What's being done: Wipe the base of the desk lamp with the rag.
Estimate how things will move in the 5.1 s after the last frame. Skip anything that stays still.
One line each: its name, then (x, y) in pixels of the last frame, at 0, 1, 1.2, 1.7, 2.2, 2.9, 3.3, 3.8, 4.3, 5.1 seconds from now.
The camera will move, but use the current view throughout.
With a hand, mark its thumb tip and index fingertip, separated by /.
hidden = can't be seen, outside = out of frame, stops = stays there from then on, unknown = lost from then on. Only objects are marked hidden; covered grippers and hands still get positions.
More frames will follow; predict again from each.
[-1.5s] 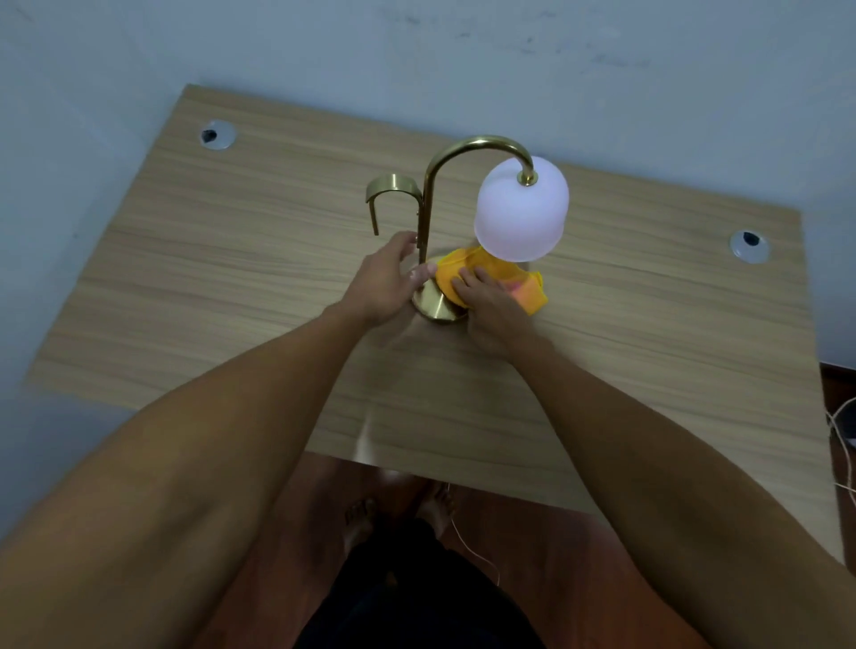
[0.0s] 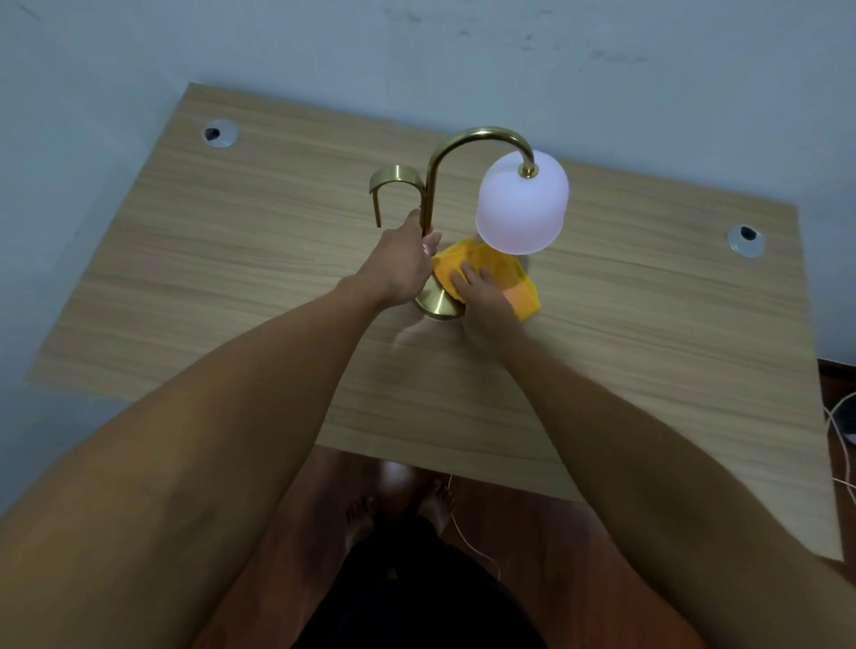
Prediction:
yellow-orange rag: (487, 276) (469, 263) (480, 262) (489, 274) (448, 327) (477, 308) (480, 311) (476, 317) (463, 315) (338, 333)
right hand: (481, 305)/(463, 282) (439, 275)/(422, 269) (460, 274)/(447, 251) (473, 296)/(458, 260) (412, 340)/(411, 328) (445, 332)/(436, 309) (458, 341)/(446, 327) (436, 334)/(454, 300) (447, 340)/(441, 321) (353, 322)/(337, 305)

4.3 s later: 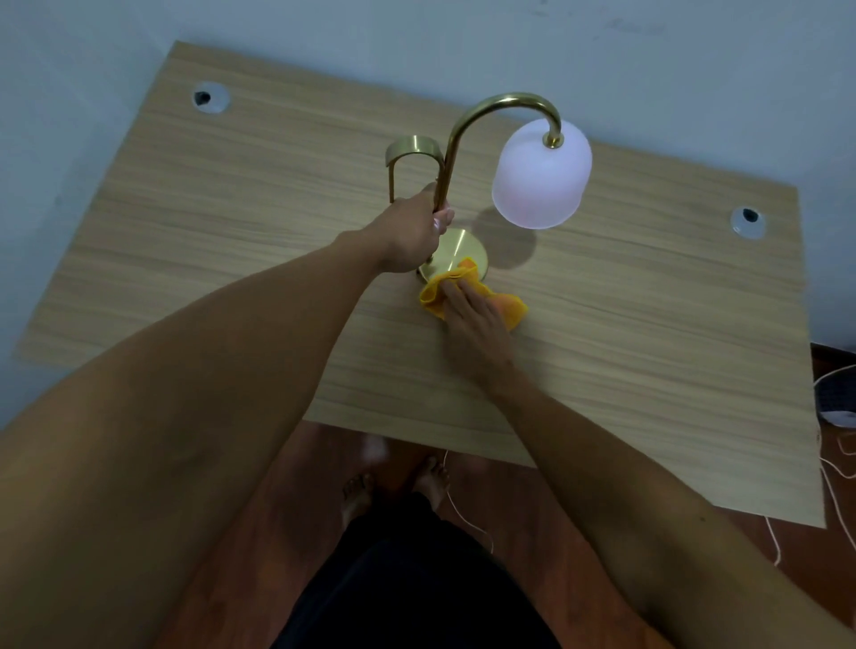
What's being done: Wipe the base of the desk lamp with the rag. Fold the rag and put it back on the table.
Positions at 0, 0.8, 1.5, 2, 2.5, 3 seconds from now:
yellow-orange rag: (469, 294) (346, 311) (427, 369) (504, 385) (610, 414) (641, 414)
left hand: (443, 213)/(445, 214) (433, 202)/(433, 207) (418, 346)/(433, 337) (478, 320)/(482, 318) (586, 345)/(576, 338) (618, 369)/(610, 360)
right hand: (453, 319)/(447, 301) (362, 301)/(344, 283) (448, 336)/(429, 312) (563, 372)/(569, 368) (669, 392)/(667, 402) (696, 387)/(680, 384)

